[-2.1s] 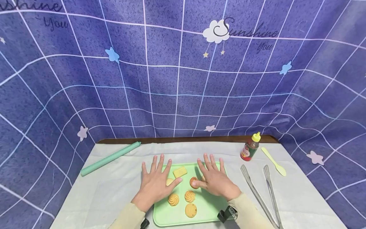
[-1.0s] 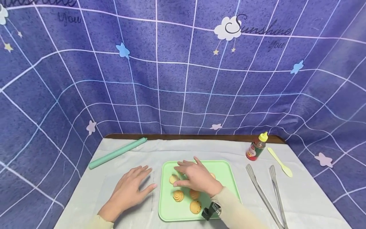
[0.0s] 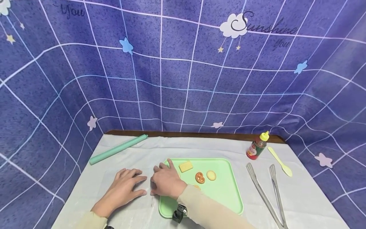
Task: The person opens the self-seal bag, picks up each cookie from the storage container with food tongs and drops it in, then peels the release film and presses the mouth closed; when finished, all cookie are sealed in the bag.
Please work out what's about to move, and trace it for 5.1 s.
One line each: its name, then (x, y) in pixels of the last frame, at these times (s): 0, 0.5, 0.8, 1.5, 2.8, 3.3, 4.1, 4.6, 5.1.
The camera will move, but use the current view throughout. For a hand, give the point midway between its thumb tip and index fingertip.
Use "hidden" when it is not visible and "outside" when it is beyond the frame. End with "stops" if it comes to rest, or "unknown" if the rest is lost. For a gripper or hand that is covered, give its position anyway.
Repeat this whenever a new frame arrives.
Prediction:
clear self-seal plastic bag: (127, 187) (128, 185) (129, 185) (132, 184) (142, 179) stops
metal food tongs: (270, 195) (270, 195) (270, 195) (270, 195) hidden (258, 181) (242, 173) (239, 174) (239, 175)
left hand: (143, 185) (141, 186) (140, 184) (137, 178) (143, 173) (147, 174) stops

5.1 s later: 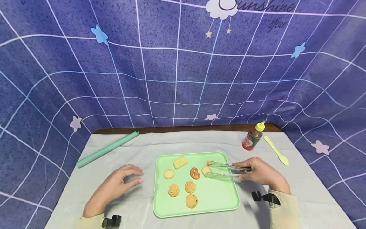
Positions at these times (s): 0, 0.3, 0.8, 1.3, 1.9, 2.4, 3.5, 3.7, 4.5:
metal food tongs: (234, 171) (233, 171) (232, 167) (213, 167) (203, 171) (183, 177) (172, 186) (173, 186) (218, 169)
plain round cookie: (206, 170) (206, 171) (204, 167) (185, 168) (176, 174) (155, 179) (146, 189) stops
right hand: (231, 173) (230, 173) (228, 169) (211, 169) (201, 173) (182, 178) (171, 187) (173, 186) (214, 170)

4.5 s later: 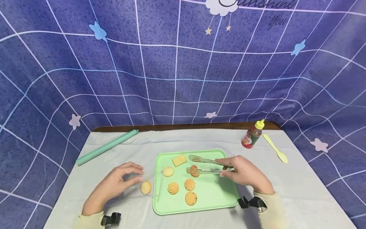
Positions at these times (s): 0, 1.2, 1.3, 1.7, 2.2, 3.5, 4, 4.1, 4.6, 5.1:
metal food tongs: (217, 167) (228, 168) (226, 168) (222, 169) (222, 168) (219, 166) (216, 166) (216, 166) (210, 167) (182, 180)
brown pretzel cookie: (194, 171) (194, 171) (194, 171) (194, 171) (194, 168) (191, 167) (190, 166) (190, 166) (182, 169) (154, 184)
right hand: (213, 167) (224, 168) (223, 169) (219, 170) (219, 169) (215, 167) (212, 167) (212, 167) (206, 169) (180, 180)

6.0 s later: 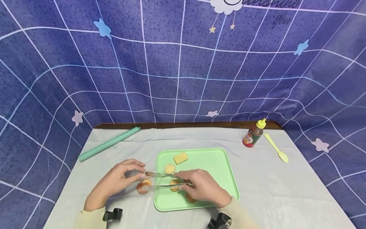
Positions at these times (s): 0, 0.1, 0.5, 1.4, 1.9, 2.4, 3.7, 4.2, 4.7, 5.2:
metal food tongs: (173, 181) (177, 179) (194, 167) (211, 163) (206, 161) (212, 165) (207, 165) (209, 164) (204, 167) (186, 176)
rectangular yellow biscuit: (181, 158) (181, 158) (181, 158) (181, 158) (181, 158) (181, 158) (181, 161) (182, 161) (175, 165) (157, 177)
right hand: (173, 181) (175, 179) (190, 167) (206, 163) (203, 162) (207, 165) (204, 167) (204, 165) (200, 168) (184, 177)

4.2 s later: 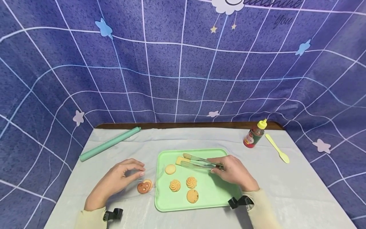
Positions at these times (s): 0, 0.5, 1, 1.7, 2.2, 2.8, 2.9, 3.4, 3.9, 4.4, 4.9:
metal food tongs: (209, 165) (204, 167) (187, 176) (177, 181) (179, 178) (170, 183) (169, 183) (166, 184) (188, 181) (189, 177) (198, 178)
rectangular yellow biscuit: (183, 161) (176, 165) (157, 177) (148, 182) (150, 177) (143, 181) (142, 181) (141, 186) stops
right hand: (205, 166) (201, 169) (185, 178) (176, 182) (177, 180) (170, 186) (169, 186) (168, 186) (186, 182) (187, 177) (196, 179)

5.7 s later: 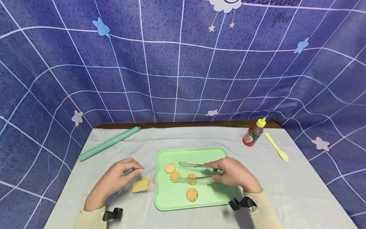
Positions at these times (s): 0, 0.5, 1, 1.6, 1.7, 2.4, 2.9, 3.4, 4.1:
metal food tongs: (207, 172) (204, 175) (201, 176) (199, 172) (198, 172) (192, 177) (193, 175) (193, 177) (194, 174)
swirl butter cookie: (176, 177) (176, 177) (175, 177) (169, 176) (166, 178) stops
right hand: (204, 173) (201, 176) (199, 176) (196, 174) (195, 174) (188, 177) (190, 176) (189, 177) (191, 175)

